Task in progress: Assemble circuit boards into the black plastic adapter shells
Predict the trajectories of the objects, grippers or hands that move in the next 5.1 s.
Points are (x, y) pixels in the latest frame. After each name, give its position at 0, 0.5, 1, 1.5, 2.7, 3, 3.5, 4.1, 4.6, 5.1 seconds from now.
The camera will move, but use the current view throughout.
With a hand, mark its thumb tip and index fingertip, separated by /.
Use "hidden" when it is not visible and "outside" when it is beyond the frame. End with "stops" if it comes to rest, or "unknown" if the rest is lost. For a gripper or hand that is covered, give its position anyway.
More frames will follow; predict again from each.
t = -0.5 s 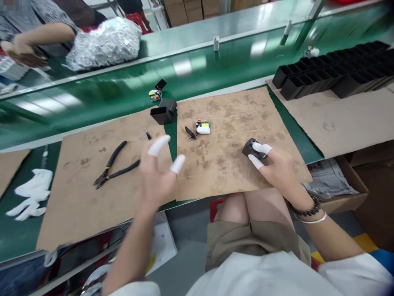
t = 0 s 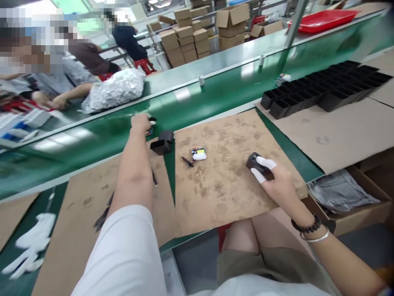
black adapter with plug cap: (257, 164) (289, 168) (349, 230) (302, 208) hidden hidden hidden hidden hidden (229, 93)
circuit board with wired cap: (188, 116) (183, 115) (193, 140) stops
right hand: (252, 168)/(251, 160) (261, 165)/(267, 158) (261, 191)/(266, 174) (257, 196)/(252, 188) (256, 203)/(267, 188) (260, 202)/(272, 189) (261, 204)/(277, 192) (280, 184)/(273, 181) (275, 182)/(260, 186) (225, 96)/(232, 76)

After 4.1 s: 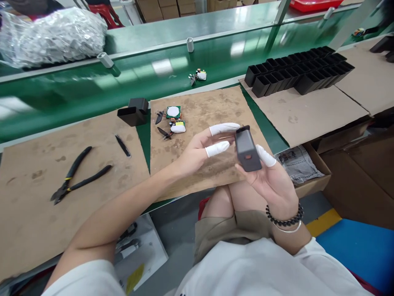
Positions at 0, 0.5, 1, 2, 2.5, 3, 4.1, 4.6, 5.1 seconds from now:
black adapter with plug cap: (247, 149) (233, 152) (201, 52) (135, 89) stops
circuit board with wired cap: (199, 76) (199, 76) (199, 76) (177, 82) (246, 120) (250, 132) (255, 115) (293, 139) (328, 147)
black plastic adapter shell: (129, 116) (129, 116) (129, 116) hidden hidden (211, 121) (219, 123) (226, 130) (226, 142)
left hand: (234, 144)/(240, 130) (236, 146)/(241, 142) (226, 154)/(234, 152) unknown
right hand: (252, 148)/(247, 148) (248, 145)/(235, 150) (210, 65)/(219, 42) (208, 103)/(204, 105) (234, 145)/(230, 142) (253, 127)/(250, 133) (247, 125)/(244, 125) (260, 149)/(261, 134) (276, 153)/(291, 136)

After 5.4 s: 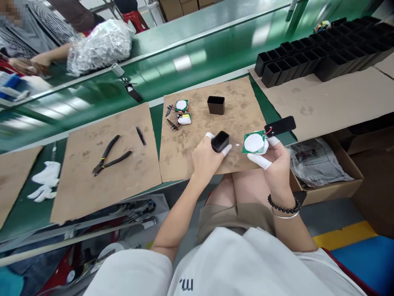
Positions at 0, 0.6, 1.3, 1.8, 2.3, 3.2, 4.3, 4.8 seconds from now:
circuit board with wired cap: (255, 143) (245, 143) (255, 162) (252, 164) (253, 166) (251, 169) (233, 155) (227, 149)
black plastic adapter shell: (220, 141) (228, 148) (237, 158) (237, 160) (238, 164) (238, 165) (228, 155) (224, 150)
left hand: (230, 150)/(216, 145) (236, 165)/(234, 137) (249, 173)/(251, 142) (249, 177)/(250, 144) (246, 181)/(251, 149) (250, 184)/(251, 151) (233, 169)/(234, 143) (230, 161)/(227, 138)
right hand: (243, 156)/(257, 139) (238, 155)/(248, 141) (247, 176)/(257, 148) (249, 191)/(258, 149) (252, 191)/(262, 151) (251, 194)/(264, 153) (237, 149)/(235, 125) (235, 156)/(225, 143)

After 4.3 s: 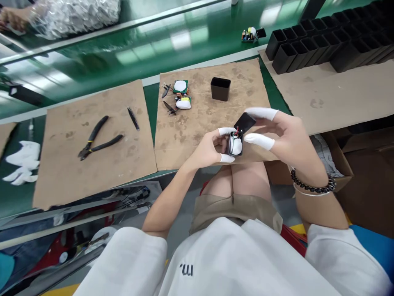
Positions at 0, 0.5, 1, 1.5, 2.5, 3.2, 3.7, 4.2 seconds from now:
circuit board with wired cap: (236, 145) (230, 138) (229, 136) hidden hidden hidden hidden hidden
black plastic adapter shell: (230, 145) (226, 139) (225, 138) (228, 130) (230, 151) (221, 153) (217, 154) (208, 153)
left hand: (235, 160)/(238, 133) (231, 152)/(230, 127) (229, 153)/(228, 131) (194, 152)/(180, 134) (241, 163)/(221, 137) (227, 172)/(215, 139) (224, 175)/(211, 144) (218, 170)/(203, 143)
right hand: (243, 139)/(244, 111) (239, 146)/(229, 132) (227, 145)/(226, 139) (228, 143)/(223, 131) (241, 138)/(229, 142) (231, 143)/(234, 137) (228, 143)/(232, 132) (219, 148)/(217, 135)

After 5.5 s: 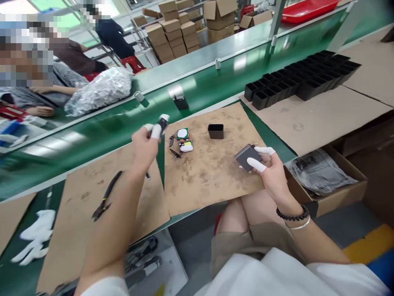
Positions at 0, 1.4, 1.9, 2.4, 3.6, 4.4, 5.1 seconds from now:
black plastic adapter shell: (249, 158) hidden (183, 92) (174, 127) stops
black plastic adapter shell: (215, 132) (215, 132) (215, 132) (215, 132) (215, 132) (255, 168) (254, 185)
circuit board with wired cap: (162, 123) (203, 154) (203, 154) (203, 154) (210, 127) (289, 174) (280, 194)
right hand: (247, 159)/(255, 152) (248, 190)/(235, 178) (195, 103)/(196, 98) (213, 133)/(202, 125) (214, 133)/(204, 134) (287, 191)/(287, 159) (282, 210)/(280, 182)

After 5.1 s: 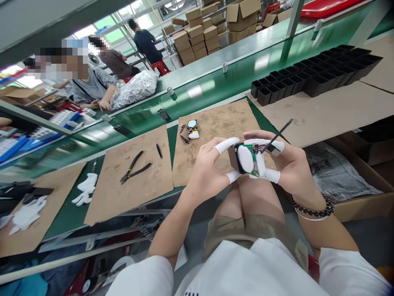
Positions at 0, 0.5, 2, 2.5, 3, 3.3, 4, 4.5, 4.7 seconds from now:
black plastic adapter shell: (235, 158) (235, 160) (230, 166) (234, 181) (234, 155) (234, 156) (230, 155) (258, 143) (251, 147)
circuit board with wired cap: (249, 160) (247, 162) (238, 166) (231, 169) (231, 149) (230, 149) hidden hidden hidden
left hand: (239, 168)/(241, 141) (235, 167)/(241, 142) (234, 174)/(235, 151) (232, 195)/(237, 171) (234, 162)/(226, 145) (230, 162)/(223, 147) (213, 163)/(207, 148) (190, 167)/(188, 158) (192, 166)/(190, 159)
right hand: (247, 170)/(248, 149) (246, 171)/(245, 148) (233, 176)/(235, 154) (243, 159)/(233, 152) (235, 146)/(233, 143) (225, 156)/(228, 145) (221, 158)/(218, 151) (239, 154)/(238, 144) (239, 150)/(239, 142)

